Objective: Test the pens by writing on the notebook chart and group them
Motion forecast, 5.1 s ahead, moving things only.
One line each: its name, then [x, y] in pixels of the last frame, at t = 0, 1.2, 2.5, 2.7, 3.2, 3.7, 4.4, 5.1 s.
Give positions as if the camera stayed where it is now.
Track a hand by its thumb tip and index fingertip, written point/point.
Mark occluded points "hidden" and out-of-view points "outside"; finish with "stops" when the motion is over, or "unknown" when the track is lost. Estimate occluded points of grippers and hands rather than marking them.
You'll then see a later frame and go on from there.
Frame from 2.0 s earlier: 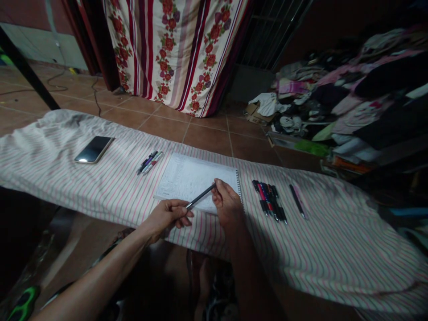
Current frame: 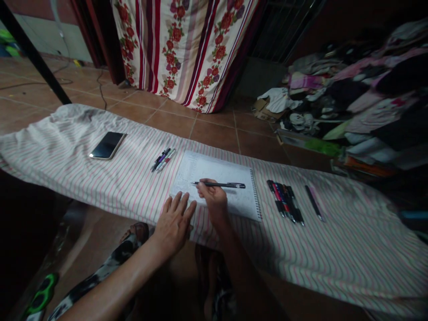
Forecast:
black pen: [219, 185] [211, 185] [226, 185] [230, 184] [242, 185] [238, 188] [232, 188] [237, 188]
left hand: [188, 223]/[196, 204] [186, 216]/[194, 205] [187, 216]/[194, 206] [187, 218]/[195, 205] [192, 215]/[198, 208] [202, 215]/[207, 208] stops
right hand: [200, 182]/[200, 182] [193, 189]/[193, 191] [203, 183]/[203, 184] [208, 181]/[208, 182] [219, 182]/[219, 185] [219, 190]/[217, 191] [213, 192]/[212, 194] [215, 191]/[213, 193]

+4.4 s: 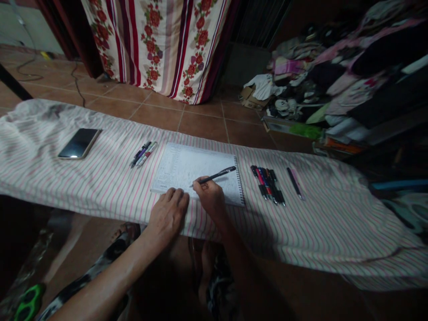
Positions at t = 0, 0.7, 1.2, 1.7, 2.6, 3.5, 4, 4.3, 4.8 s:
black pen: [214, 177] [219, 176] [226, 172] [234, 176] [250, 184] [265, 190] [290, 188] [286, 189] [281, 189]
right hand: [195, 183]/[195, 184] [197, 182]/[196, 183] [209, 178]/[207, 180] unknown

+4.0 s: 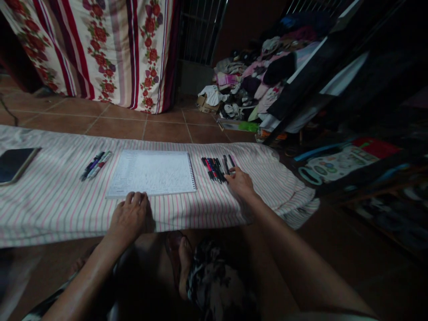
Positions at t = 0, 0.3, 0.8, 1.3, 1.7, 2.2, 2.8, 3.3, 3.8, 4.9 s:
left hand: [140, 207]/[146, 196] [140, 207]/[146, 195] [139, 207]/[145, 195] [138, 208]/[144, 194] [134, 211]/[141, 197] [77, 283]/[85, 281] [61, 293]/[75, 294] [57, 301]/[70, 301] unknown
right hand: [226, 175]/[229, 172] [226, 176]/[228, 174] [227, 177]/[226, 174] [226, 173]/[225, 172] [187, 189]/[185, 184] [180, 193]/[178, 186] [159, 181]/[155, 176] [97, 164]/[93, 165] [98, 162]/[96, 161] [82, 163]/[81, 160]

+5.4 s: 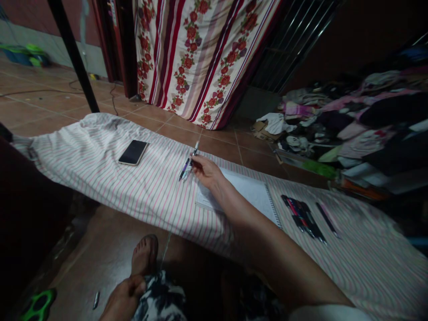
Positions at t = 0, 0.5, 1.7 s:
white pen with black grip: [193, 155] [231, 178] [230, 197]
right hand: [191, 158]/[191, 157] [231, 178]/[230, 175] [253, 198]/[248, 197]

